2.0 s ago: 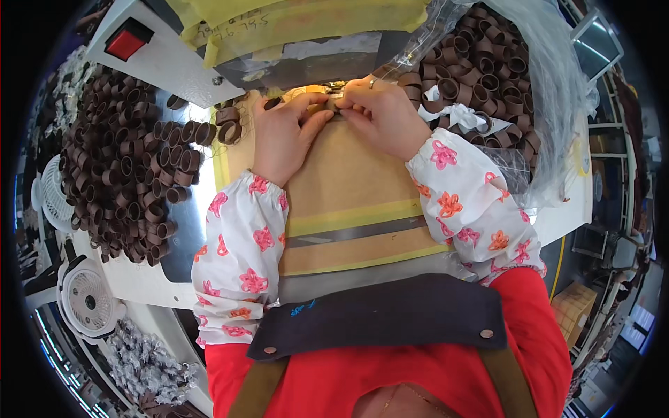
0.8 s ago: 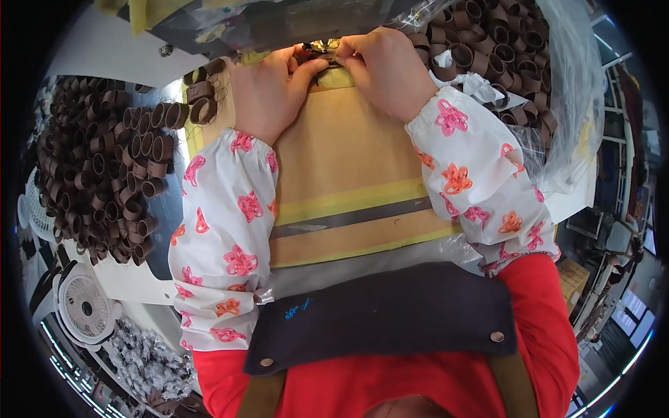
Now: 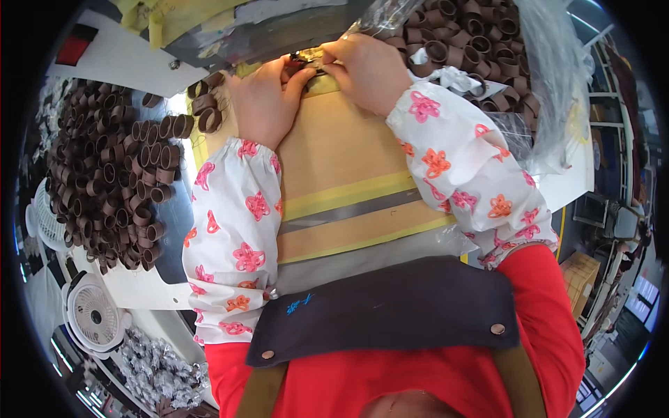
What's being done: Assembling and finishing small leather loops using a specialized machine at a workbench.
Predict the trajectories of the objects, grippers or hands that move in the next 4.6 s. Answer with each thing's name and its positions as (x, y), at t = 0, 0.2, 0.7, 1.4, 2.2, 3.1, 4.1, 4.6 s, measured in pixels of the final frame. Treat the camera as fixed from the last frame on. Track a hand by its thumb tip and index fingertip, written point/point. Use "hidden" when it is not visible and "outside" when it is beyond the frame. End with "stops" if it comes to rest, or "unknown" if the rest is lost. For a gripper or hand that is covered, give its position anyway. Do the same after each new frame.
brown leather loop: (311, 67) (299, 83) (270, 88) (226, 100) stops
brown leather loop: hidden hidden (391, 43) (362, 43) (322, 80) (317, 78) (313, 69) (312, 65)
left hand: (307, 71)/(289, 75) (286, 93)/(272, 102) (282, 95)/(275, 76) (299, 80)/(295, 72) (316, 87)/(307, 83) (308, 87)/(300, 77) (308, 73)/(295, 70) (309, 72)/(294, 69)
right hand: (326, 67)/(329, 61) (321, 82)/(322, 72) (396, 48)/(391, 42) (379, 37)/(378, 32) (330, 88)/(324, 69) (333, 84)/(331, 73) (324, 67)/(326, 62) (325, 65)/(332, 59)

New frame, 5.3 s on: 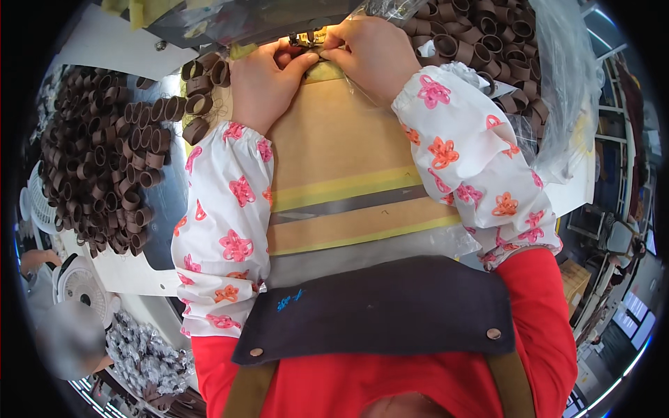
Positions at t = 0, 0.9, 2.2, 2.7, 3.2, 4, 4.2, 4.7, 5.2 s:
brown leather loop: (313, 49) (327, 104) (310, 50) (310, 52) (317, 52) (246, 96) (225, 88) stops
brown leather loop: hidden hidden hidden hidden hidden (400, 48) (393, 47) (346, 58) (332, 68)
left hand: (313, 57)/(297, 54) (315, 66)/(320, 64) (311, 57)/(299, 57) (308, 58)/(292, 57) (312, 60)/(293, 58) (245, 89)/(238, 80) (299, 69)/(291, 49) (310, 70)/(306, 60) (313, 71)/(310, 70)
right hand: (329, 52)/(336, 47) (325, 110)/(320, 102) (333, 53)/(341, 51) (329, 51)/(332, 45) (332, 54)/(336, 49) (429, 62)/(422, 47) (426, 60)/(412, 42) (355, 62)/(347, 45) (338, 58)/(343, 64)

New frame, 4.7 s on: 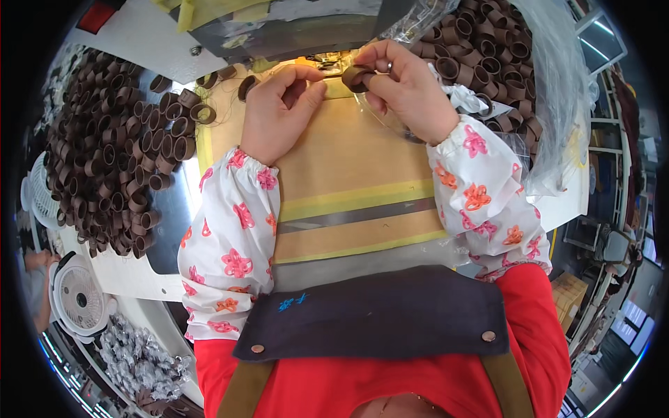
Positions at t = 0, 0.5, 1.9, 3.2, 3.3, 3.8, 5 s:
brown leather loop: (358, 78) (343, 86) (329, 75) (323, 73) (325, 71) (321, 109) (328, 78)
left hand: (322, 88)/(318, 78) (325, 89)/(321, 87) (324, 75)/(312, 71) (320, 77)/(304, 72) (324, 76)/(307, 71) (326, 120)/(308, 110) (322, 83)/(309, 79)
right hand: (365, 82)/(358, 65) (348, 77)/(353, 83) (342, 70)/(344, 67) (337, 74)/(342, 71) (340, 72)/(345, 69) (339, 105)/(349, 103) (348, 76)/(349, 74)

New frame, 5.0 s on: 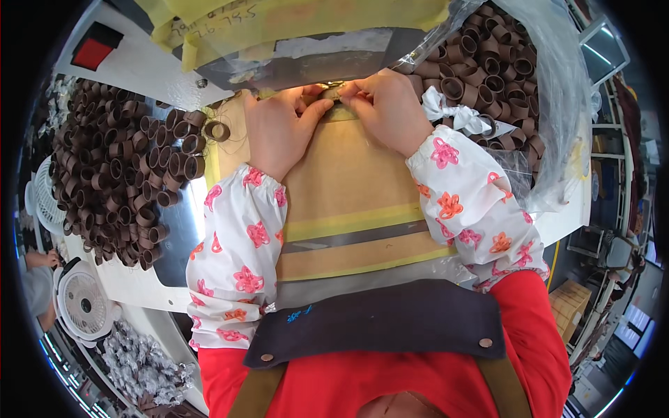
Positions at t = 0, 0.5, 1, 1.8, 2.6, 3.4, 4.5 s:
brown leather loop: (333, 96) (334, 90) (337, 93) (335, 91) (252, 119) stops
brown leather loop: hidden hidden hidden hidden (442, 65) (340, 93) (336, 99)
right hand: (353, 96)/(354, 94) (348, 92)/(352, 91) (347, 90)/(350, 87) (344, 92)/(350, 88) (438, 63)/(437, 56) (352, 98)/(368, 102) (349, 101)/(353, 95)

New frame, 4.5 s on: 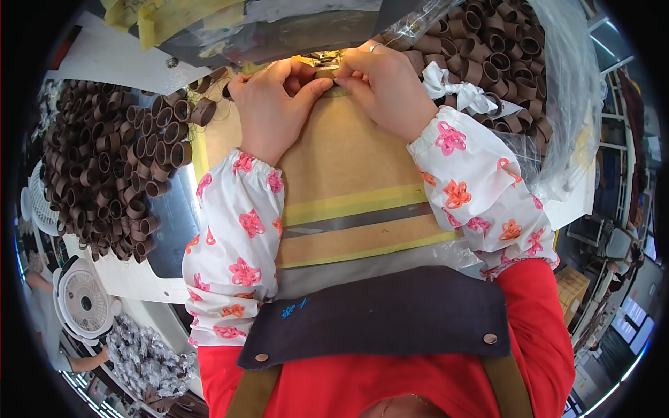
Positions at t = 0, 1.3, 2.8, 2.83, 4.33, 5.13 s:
brown leather loop: (328, 76) (320, 67) (316, 129) (314, 112) (328, 68) (319, 66)
left hand: (326, 82)/(308, 73) (315, 71)/(295, 72) (318, 88)/(320, 84) (313, 88)/(314, 82) (316, 73)/(298, 74) (314, 73)/(296, 70)
right hand: (342, 78)/(346, 71) (334, 71)/(340, 65) (330, 137)/(323, 128) (333, 127)/(325, 116) (338, 68)/(343, 63) (333, 68)/(337, 62)

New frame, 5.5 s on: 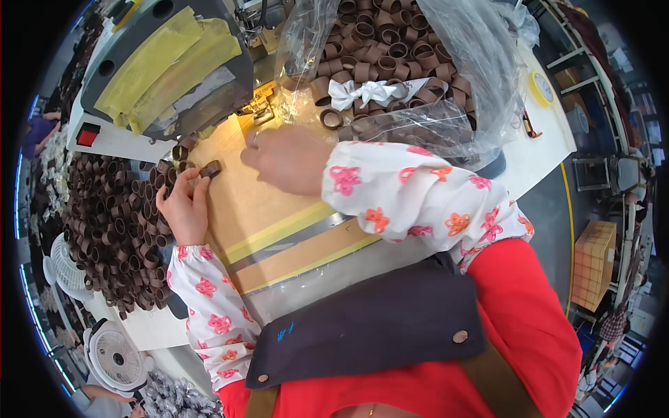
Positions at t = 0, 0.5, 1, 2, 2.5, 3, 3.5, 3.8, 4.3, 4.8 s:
crumpled white paper: (371, 93) (371, 93) (386, 92) (467, 14) (531, 86) (529, 91) (527, 94) hidden hidden hidden
yellow tape roll: (540, 88) (540, 88) (540, 88) (540, 88) (540, 88) (540, 88) (583, 86) (529, 81) hidden hidden
clear plastic bag of leather loops: (397, 65) (397, 65) (397, 65) (397, 65) (397, 65) (397, 65) (397, 65) (397, 65) (392, 58) (398, 33)
left hand: (207, 180)/(200, 174) (247, 168)/(243, 160) (350, 94)/(351, 88) (432, 8)/(434, 0) (380, 130)/(384, 123) (370, 153)/(371, 148) (356, 160)/(357, 155) (328, 165)/(326, 153) (397, 165)/(405, 127) (398, 141)/(374, 70)
right hand: (268, 169)/(264, 153) (387, 54)/(384, 56) (420, 78)/(421, 61) (471, 12)/(450, 4) (543, 93)/(542, 78) (540, 106)/(541, 90) (574, 92)/(580, 85) (521, 87)/(525, 81) (452, 28)/(473, 10) outside

